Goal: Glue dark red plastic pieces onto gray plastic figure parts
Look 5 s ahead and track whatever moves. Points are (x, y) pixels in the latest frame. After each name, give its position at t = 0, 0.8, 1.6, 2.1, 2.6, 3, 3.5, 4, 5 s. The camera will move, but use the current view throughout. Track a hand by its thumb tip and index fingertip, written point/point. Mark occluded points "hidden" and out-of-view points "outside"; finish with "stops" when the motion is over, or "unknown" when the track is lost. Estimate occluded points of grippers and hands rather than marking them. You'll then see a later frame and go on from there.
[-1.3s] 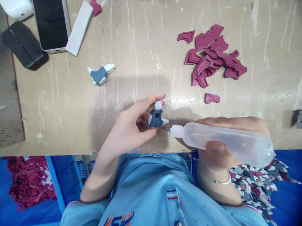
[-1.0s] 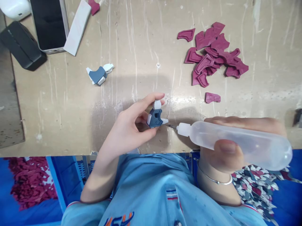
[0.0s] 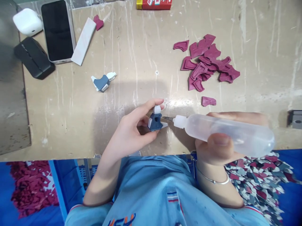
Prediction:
translucent glue bottle: (226, 133) (295, 101) (300, 105) stops
gray and white figure part: (156, 121) (152, 122) (157, 125) (160, 123) (159, 122) (158, 122) (161, 127) (164, 127) (173, 127)
dark red plastic piece: (209, 101) (209, 101) (188, 121) (163, 127) (161, 124) (158, 126) (162, 129) (163, 128) (172, 130)
left hand: (157, 131)/(165, 103) (154, 127)/(158, 103) (162, 135)/(161, 104) (162, 140)/(166, 106) (162, 134)/(163, 103) (164, 126)/(162, 109) (165, 126)/(163, 103) (171, 133)/(166, 100) (180, 135)/(172, 119)
right hand: (200, 135)/(197, 118) outside/(280, 102) (196, 128)/(184, 129) (170, 138)/(161, 138) (170, 130)/(158, 132) (164, 141)/(156, 143) (160, 135)/(164, 129) (166, 136)/(167, 131) (167, 134)/(183, 123)

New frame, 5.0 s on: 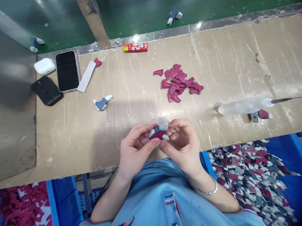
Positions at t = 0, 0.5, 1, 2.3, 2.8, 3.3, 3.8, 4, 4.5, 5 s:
gray and white figure part: (159, 132) (159, 132) (158, 143) (165, 150) (179, 148) (202, 151) (197, 138) (213, 147) (262, 110) (262, 110)
dark red plastic piece: (159, 135) (157, 137) (160, 143) (163, 144) (179, 144) (206, 144) (204, 133) (217, 140) (267, 109) (267, 109)
left hand: (163, 137)/(157, 126) (159, 139)/(154, 125) (156, 137)/(156, 137) (169, 155)/(160, 151) (169, 144)/(171, 146) (185, 139)/(178, 156) (197, 137)/(189, 144) (185, 118)/(187, 114) (201, 21)/(204, 15) (170, 16)/(161, 11)
right hand: (157, 139)/(165, 128) (157, 134)/(155, 129) (154, 149)/(152, 136) (164, 150)/(160, 147) (175, 146)/(179, 147) (193, 155)/(273, 126) (200, 140)/(199, 142) (224, 143)/(224, 146) (245, 133)/(242, 128) (258, 128)/(233, 129)

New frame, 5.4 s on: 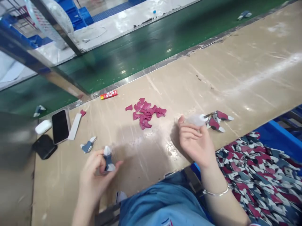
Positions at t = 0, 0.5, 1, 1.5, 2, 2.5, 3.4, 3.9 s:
translucent glue bottle: (194, 122) (154, 159) (153, 154) (156, 156) (154, 159) (155, 158) (159, 159) (86, 208)
gray and white figure part: (108, 160) (109, 167) (110, 165) (111, 166) (112, 166) (114, 165) (110, 166) hidden
left hand: (114, 157)/(100, 173) (131, 165)/(130, 155) (134, 163)/(128, 147) (136, 164)/(127, 145) (136, 164)/(127, 145) (136, 165)/(129, 145) (135, 164)/(126, 143) (88, 212)/(95, 195)
right hand: (205, 117)/(186, 117) (143, 170)/(144, 152) (141, 163)/(144, 148) (144, 164)/(144, 150) (140, 167)/(142, 152) (141, 167)/(143, 151) (144, 169)/(145, 150) (102, 139)/(86, 135)

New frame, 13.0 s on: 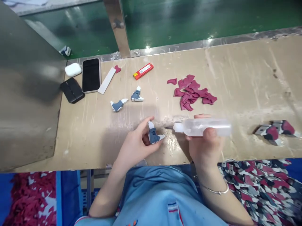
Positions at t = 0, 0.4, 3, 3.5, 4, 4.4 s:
translucent glue bottle: (205, 127) (209, 142) hidden hidden (216, 144) (239, 120)
left hand: (160, 140)/(155, 118) (156, 139)/(154, 114) (152, 143)/(155, 114) (153, 142)/(154, 114) (154, 141)/(155, 114) (155, 139)/(154, 115)
right hand: (207, 127)/(194, 119) (181, 146)/(183, 128) unknown

